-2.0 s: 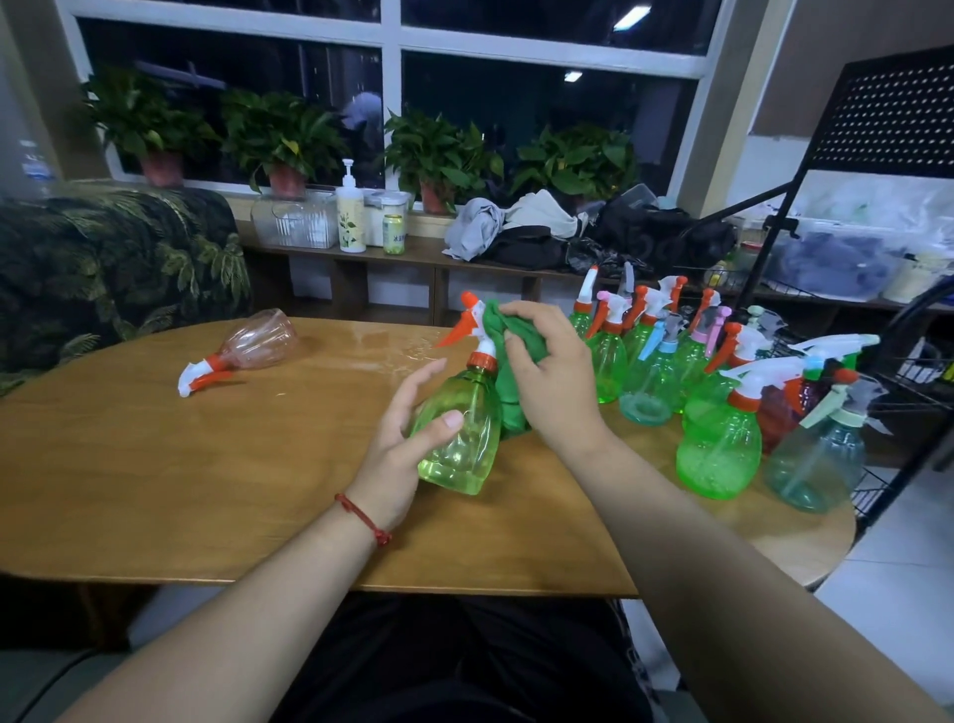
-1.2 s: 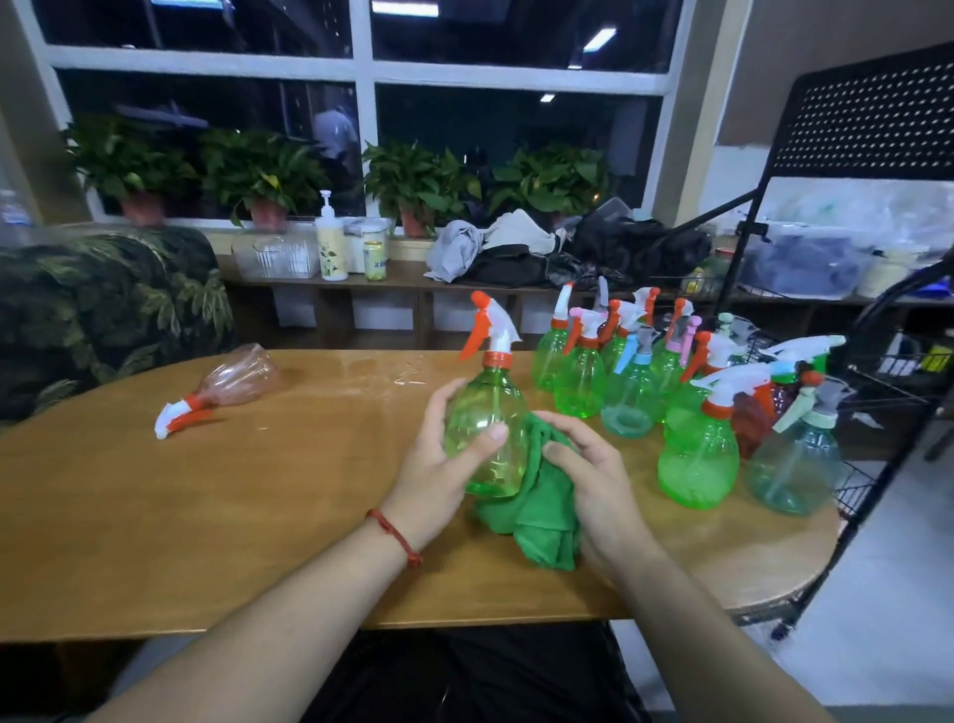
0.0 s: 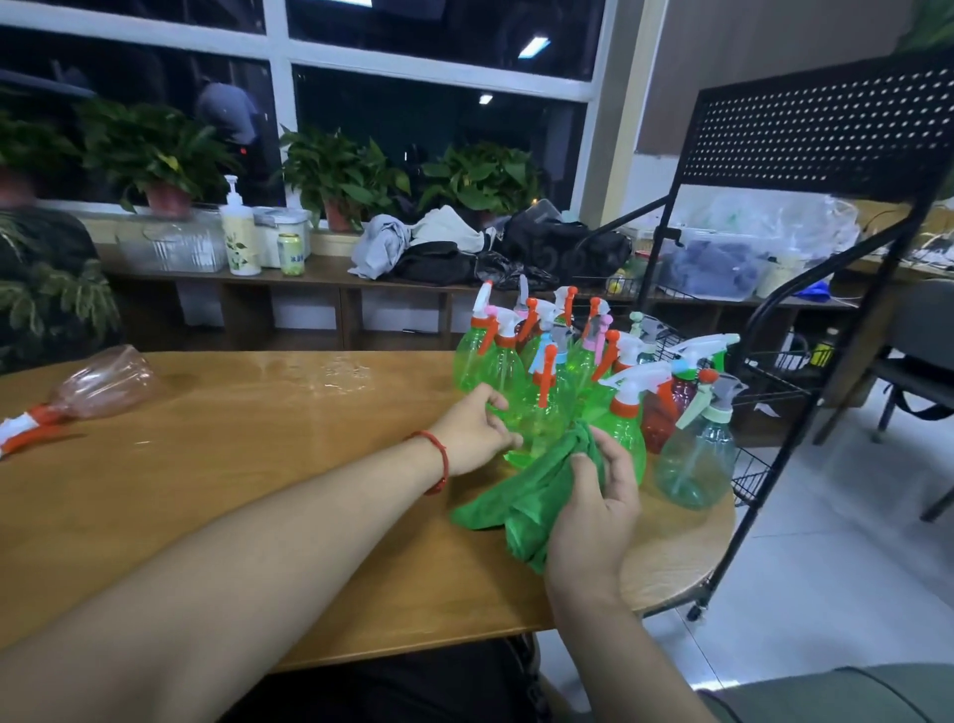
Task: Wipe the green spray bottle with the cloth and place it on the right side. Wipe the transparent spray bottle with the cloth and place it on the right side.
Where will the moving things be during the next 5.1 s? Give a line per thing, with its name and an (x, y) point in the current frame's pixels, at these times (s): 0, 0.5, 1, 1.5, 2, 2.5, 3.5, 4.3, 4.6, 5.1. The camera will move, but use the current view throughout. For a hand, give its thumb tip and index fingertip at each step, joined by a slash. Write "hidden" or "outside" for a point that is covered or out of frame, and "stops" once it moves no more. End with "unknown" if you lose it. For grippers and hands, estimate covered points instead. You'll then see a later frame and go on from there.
green cloth: (534, 496) (507, 499) (411, 460) (409, 473) (413, 472) (410, 473) (395, 482) (388, 485) (361, 491) (356, 501)
transparent pinkish spray bottle: (95, 388) (95, 388) (114, 367) (134, 396) (319, 457) (308, 455) (345, 477) (340, 481) (311, 463) (300, 450)
left hand: (519, 442)/(506, 414) (441, 411)/(447, 403) (131, 391)/(94, 368) (109, 416)/(85, 425) (268, 421)/(285, 400) (310, 483)/(313, 426) (336, 533)/(353, 427) (337, 540)/(345, 425) (350, 516)/(313, 411) (340, 510)/(300, 412)
right hand: (582, 456)/(587, 427) (551, 451)/(562, 422) (423, 417)/(432, 399) (417, 437)/(426, 409) (422, 435)/(433, 408) (417, 436)/(430, 408) (399, 448)/(382, 412) (396, 450)/(367, 423) (382, 467)/(345, 448) (376, 475)/(332, 458)

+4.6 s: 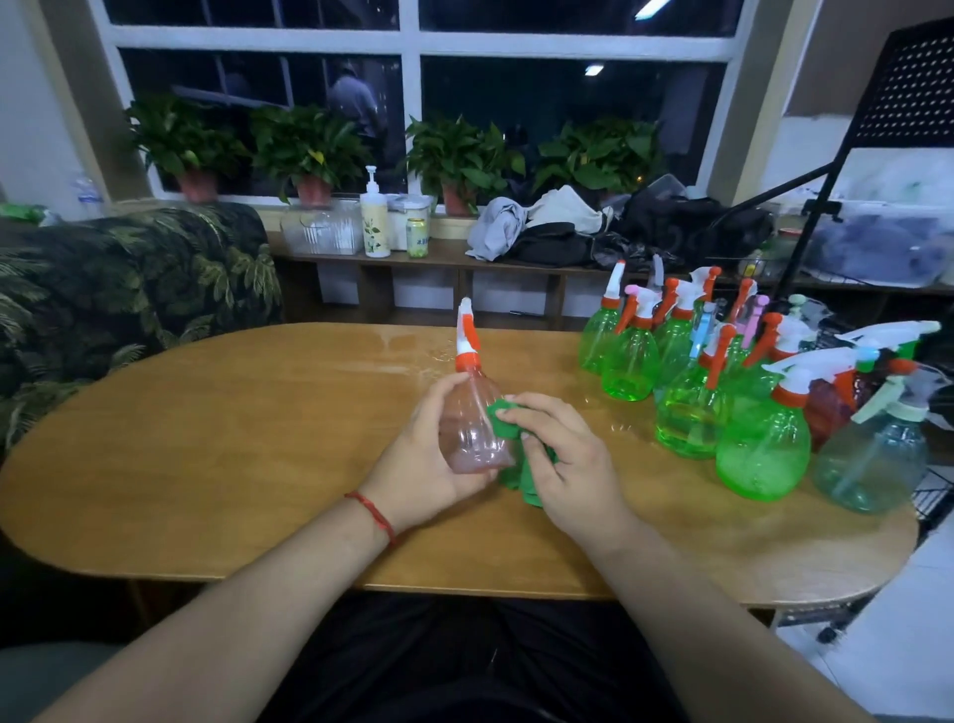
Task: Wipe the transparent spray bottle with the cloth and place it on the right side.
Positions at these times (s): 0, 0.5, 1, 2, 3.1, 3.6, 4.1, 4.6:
green cloth: (516, 452) (514, 459) (556, 448) (538, 459) (517, 466) (560, 459) (549, 465) (513, 472)
transparent pinkish spray bottle: (473, 422) (462, 410) (508, 450) (486, 435) (464, 412) (511, 453) (498, 447) (463, 415)
left hand: (504, 473)/(474, 376) (493, 467)/(461, 377) (517, 510)/(507, 399) (512, 491)/(491, 383) (504, 454)/(455, 372) (530, 514)/(513, 399) (524, 500)/(496, 388) (503, 457)/(450, 373)
right hand: (534, 432)/(504, 411) (530, 439)/(495, 419) (556, 415)/(532, 386) (531, 422)/(516, 400) (517, 436)/(500, 415) (551, 409)/(535, 390) (539, 426)/(523, 405) (517, 443)/(495, 425)

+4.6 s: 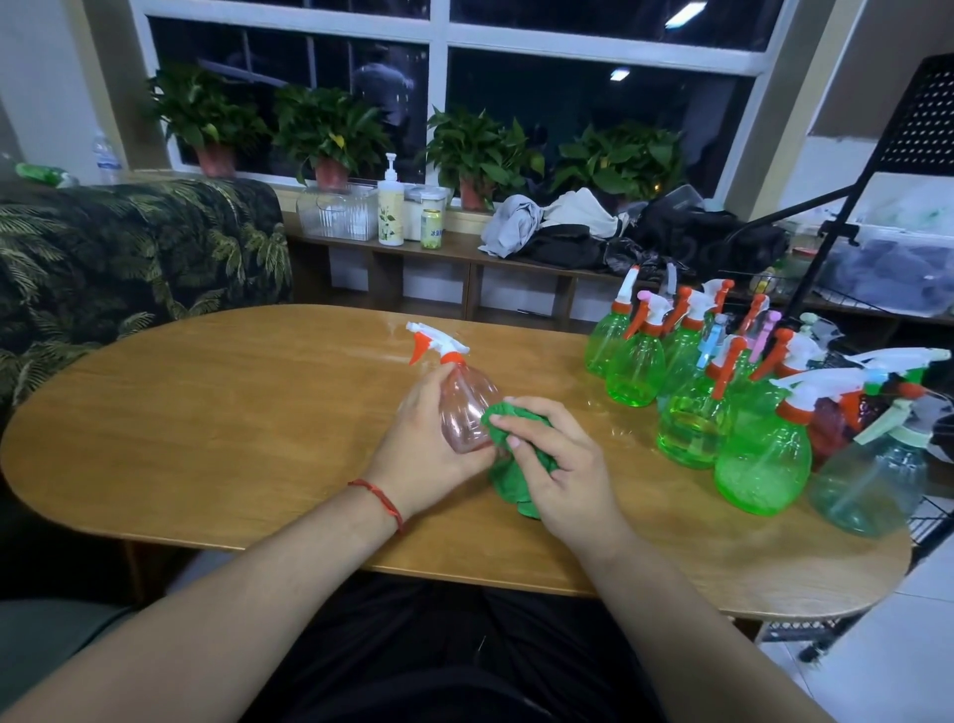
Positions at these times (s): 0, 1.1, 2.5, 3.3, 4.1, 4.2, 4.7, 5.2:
green cloth: (514, 465) (514, 466) (520, 474) (560, 479) (517, 479) (513, 475) (559, 469) (553, 476)
transparent pinkish spray bottle: (468, 405) (468, 401) (473, 407) (510, 441) (470, 409) (468, 407) (508, 444) (507, 441)
left hand: (504, 450)/(458, 363) (505, 444)/(461, 359) (514, 454)/(467, 365) (517, 497)/(506, 391) (508, 458)/(468, 364) (506, 454)/(469, 366) (528, 503)/(509, 384) (528, 502)/(508, 382)
right hand: (520, 437)/(500, 417) (526, 433)/(503, 413) (532, 432)/(510, 413) (552, 414)/(536, 390) (522, 443)/(499, 426) (520, 443)/(497, 426) (543, 404)/(527, 383) (547, 413)/(533, 394)

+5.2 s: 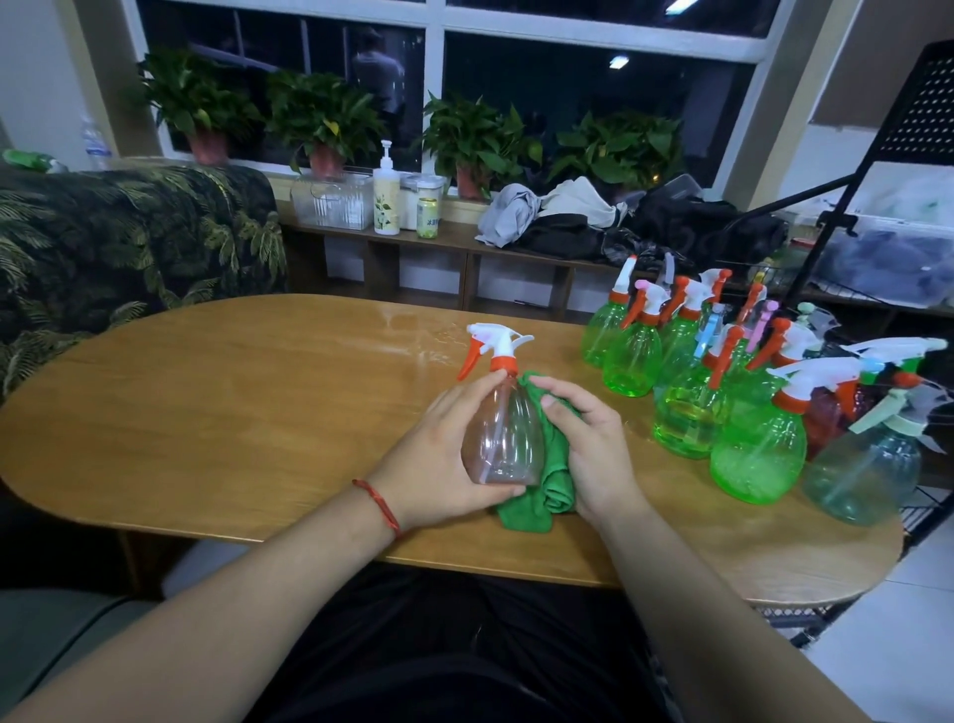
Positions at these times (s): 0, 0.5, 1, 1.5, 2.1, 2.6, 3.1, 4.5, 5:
green cloth: (549, 465) (517, 468) (561, 474) (544, 475) (550, 477) (556, 475) (566, 484) (533, 478) (541, 465)
transparent pinkish spray bottle: (502, 431) (468, 400) (510, 438) (498, 427) (503, 431) (508, 439) (517, 441) (497, 399) (490, 379)
left hand: (524, 491)/(504, 371) (505, 446)/(460, 351) (522, 498)/(510, 378) (523, 486)/(496, 369) (526, 493)/(505, 376) (527, 502)/(515, 381) (528, 505)/(519, 378) (520, 423)/(484, 361) (479, 356)/(459, 355)
right hand: (544, 402)/(530, 383) (523, 421)/(502, 400) (550, 399)/(535, 378) (541, 407)/(526, 384) (546, 403)/(529, 382) (546, 404)/(535, 386) (551, 404)/(532, 388) (547, 396)/(532, 372) (545, 402)/(550, 378)

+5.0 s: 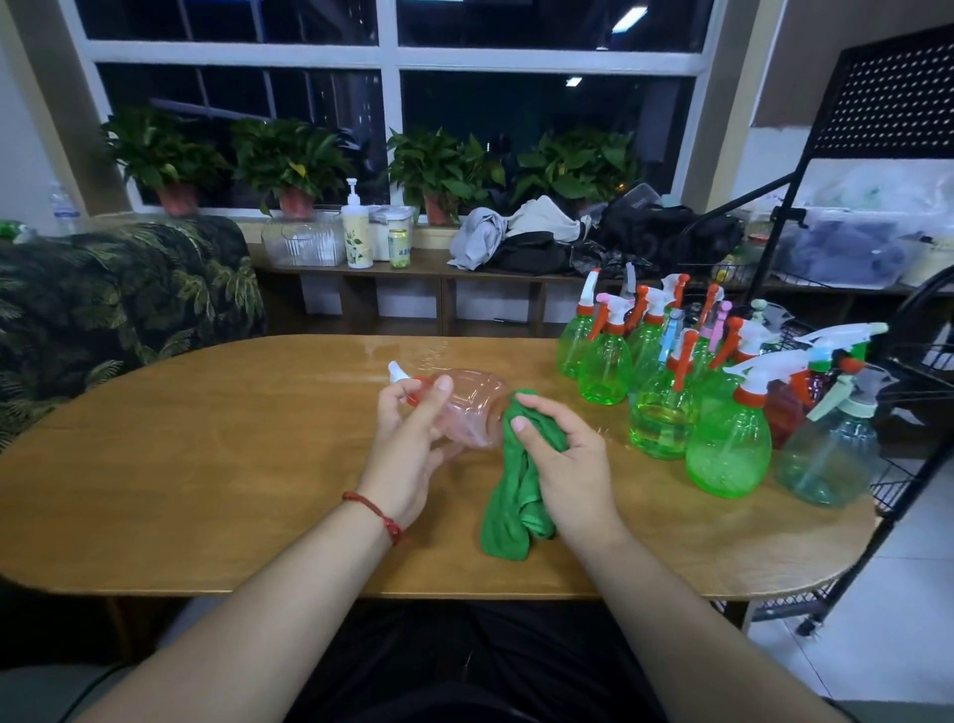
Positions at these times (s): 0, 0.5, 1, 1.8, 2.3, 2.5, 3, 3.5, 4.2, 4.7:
green cloth: (519, 484) (503, 486) (523, 488) (537, 469) (497, 468) (470, 441) (403, 457) (399, 363) (430, 392) (422, 422)
transparent pinkish spray bottle: (462, 405) (447, 429) (482, 402) (454, 382) (436, 411) (426, 424) (380, 429) (379, 432) (368, 426) (343, 418)
left hand: (448, 384)/(431, 385) (468, 383)/(456, 381) (502, 414)/(467, 370) (468, 401)/(457, 347) (469, 401)/(424, 365) (441, 404)/(427, 366) (369, 402)/(369, 368) (370, 402)/(370, 365) (353, 394)/(362, 353) (324, 385)/(357, 347)
right hand: (517, 422)/(518, 399) (491, 450)/(467, 428) (542, 414)/(530, 387) (548, 423)/(540, 382) (482, 420)/(475, 385) (460, 393)/(460, 350) (393, 390)/(396, 379) (391, 353)/(372, 333) (422, 351)/(418, 330) (413, 375)/(399, 357)

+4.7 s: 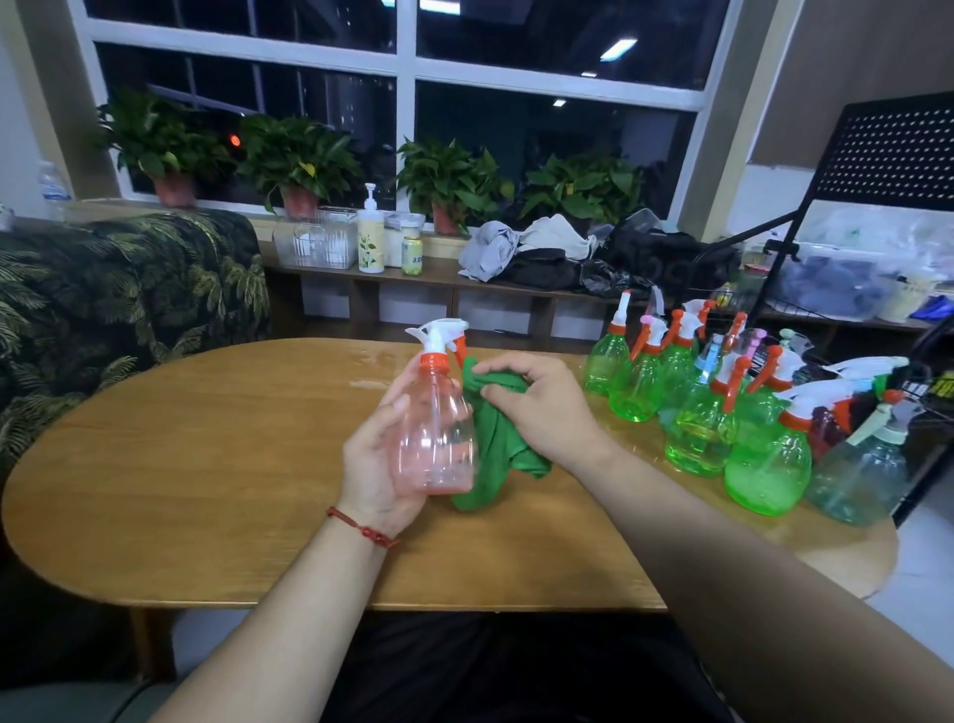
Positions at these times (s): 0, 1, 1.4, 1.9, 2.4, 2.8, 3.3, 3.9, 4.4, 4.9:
green cloth: (496, 435) (509, 489) (513, 487) (524, 468) (534, 423) (529, 420) (535, 413) (554, 428) (548, 395) (535, 429)
transparent pinkish spray bottle: (432, 429) (453, 437) (479, 419) (473, 427) (490, 442) (485, 441) (481, 434) (477, 430) (479, 433) (464, 424)
left hand: (426, 397)/(437, 359) (456, 418)/(442, 376) (484, 424)/(446, 379) (505, 470)/(442, 370) (523, 483)/(473, 374) (519, 479)/(472, 374) (509, 472)/(460, 370) (504, 466)/(453, 367) (503, 473)/(457, 374) (488, 461)/(441, 368)
right hand: (487, 388)/(476, 370) (493, 444)/(492, 417) (520, 435)/(514, 410) (516, 404)/(504, 399) (535, 371)/(533, 351) (523, 358)/(517, 340) (535, 351)/(529, 333) (545, 356)/(525, 353) (539, 332)/(516, 329) (537, 367)/(516, 365)

